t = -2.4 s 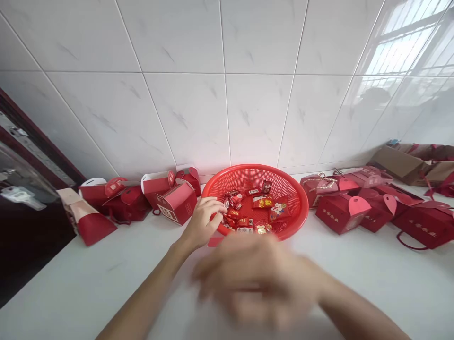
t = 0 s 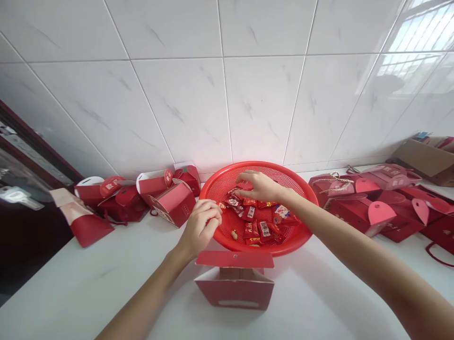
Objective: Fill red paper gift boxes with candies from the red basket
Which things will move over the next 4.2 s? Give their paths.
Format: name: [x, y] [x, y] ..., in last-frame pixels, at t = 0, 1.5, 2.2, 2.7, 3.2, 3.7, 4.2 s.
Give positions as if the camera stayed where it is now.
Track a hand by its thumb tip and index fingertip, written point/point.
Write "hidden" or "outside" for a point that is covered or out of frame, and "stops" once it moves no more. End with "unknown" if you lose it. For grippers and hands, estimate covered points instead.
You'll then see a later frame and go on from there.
left hand: [215, 217]/[215, 230] [217, 217]/[218, 229] [217, 217]/[218, 228] [217, 217]/[218, 228] [230, 214]/[230, 211] [232, 216]/[227, 222] [230, 214]/[229, 222]
right hand: [236, 194]/[236, 187] [250, 213]/[251, 213] [264, 236]/[260, 225] [255, 218]/[259, 222] [240, 216]/[240, 222] [269, 239]/[274, 241] [251, 209]/[256, 219]

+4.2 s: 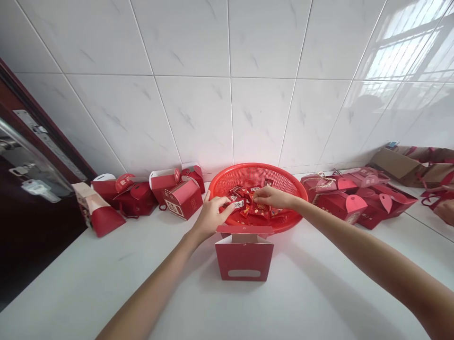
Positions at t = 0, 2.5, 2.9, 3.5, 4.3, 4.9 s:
left hand: [235, 203]/[233, 211] [234, 205]/[233, 211] [234, 205]/[233, 210] [234, 205]/[231, 212] [232, 205]/[235, 200] [231, 207]/[235, 204]

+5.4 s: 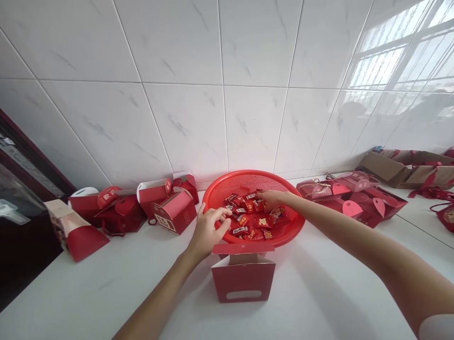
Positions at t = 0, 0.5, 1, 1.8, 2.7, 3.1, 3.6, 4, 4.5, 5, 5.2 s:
handful of red wrapped candies: [233, 213] [232, 214] [234, 211] [236, 217] [234, 212] [230, 207] [238, 207] [236, 205] [237, 202] [237, 206] [237, 207]
left hand: [228, 219]/[232, 219] [228, 219]/[232, 218] [232, 215]/[230, 218] [232, 219]/[230, 225] [234, 215]/[232, 216] [221, 209]/[228, 209] [232, 212]/[231, 207] [232, 210]/[232, 207] [233, 208]/[232, 203] [229, 204]/[234, 214] [236, 208]/[237, 214]
right hand: [266, 213]/[253, 198] [257, 201]/[262, 205] [239, 206]/[237, 213] [262, 222]/[263, 220] [251, 205]/[262, 215] [256, 199]/[266, 211] [246, 209]/[264, 218] [244, 207]/[250, 217] [247, 209]/[245, 207] [251, 210]/[243, 204] [245, 214]/[240, 203]

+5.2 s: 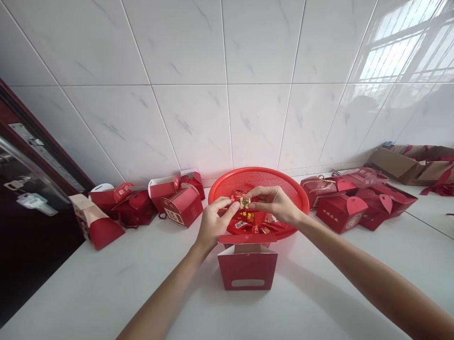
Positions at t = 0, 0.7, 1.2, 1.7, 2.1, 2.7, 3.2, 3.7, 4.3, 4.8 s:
left hand: [240, 202]/[241, 208] [231, 196]/[231, 198] [233, 196]/[232, 201] [233, 197]/[232, 202] [232, 197]/[232, 202] [234, 197]/[234, 204] [235, 195]/[235, 203] [238, 198]/[238, 200] [243, 202]/[241, 203] [238, 195]/[238, 193]
right hand: [249, 208]/[244, 197] [264, 199]/[257, 191] [259, 211]/[255, 206] [265, 204]/[253, 205] [262, 203]/[255, 200] [254, 195]/[254, 190] [245, 207]/[237, 205] [249, 196]/[245, 184] [243, 205]/[247, 201] [255, 190]/[252, 190]

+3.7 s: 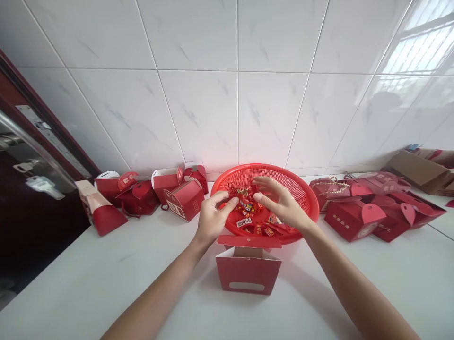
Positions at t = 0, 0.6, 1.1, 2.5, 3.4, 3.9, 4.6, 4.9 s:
red candy with white label: hidden hidden hidden [261, 186] [258, 188] [261, 192] [261, 199] [266, 198]
left hand: [242, 196]/[241, 198] [247, 201]/[245, 201] [242, 193]/[242, 191] [235, 189]/[235, 188] [237, 191]/[238, 189] [242, 193]/[241, 191] [243, 194]/[244, 191] [235, 190]/[237, 186]
right hand: [254, 195]/[251, 181] [247, 204]/[251, 200] [261, 188]/[257, 188] [262, 186]/[258, 186] [257, 197]/[259, 185] [259, 195]/[266, 192] [253, 200]/[252, 200] [257, 194]/[258, 196]

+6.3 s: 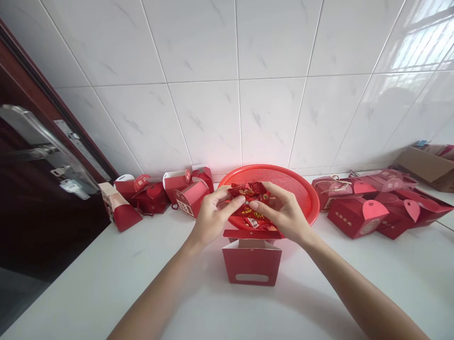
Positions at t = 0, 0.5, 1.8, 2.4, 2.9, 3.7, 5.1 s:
red paper gift box with oval window: [252, 261] [252, 261] [267, 270] [266, 277] [263, 276] [263, 273] [259, 259]
handful of red wrapped candies: [249, 195] [276, 186] [277, 271] [265, 284] [259, 280] [262, 272] [253, 257]
left hand: [247, 195]/[250, 191] [235, 255]/[237, 261] [260, 301]/[271, 241] [268, 308]/[280, 248] [265, 301]/[272, 256] [263, 299]/[271, 247] [259, 288]/[265, 235]
right hand: [250, 202]/[246, 191] [277, 189]/[271, 178] [288, 262]/[274, 270] [272, 278]/[262, 281] [275, 280]/[269, 290] [273, 267]/[270, 282] [272, 262]/[268, 269]

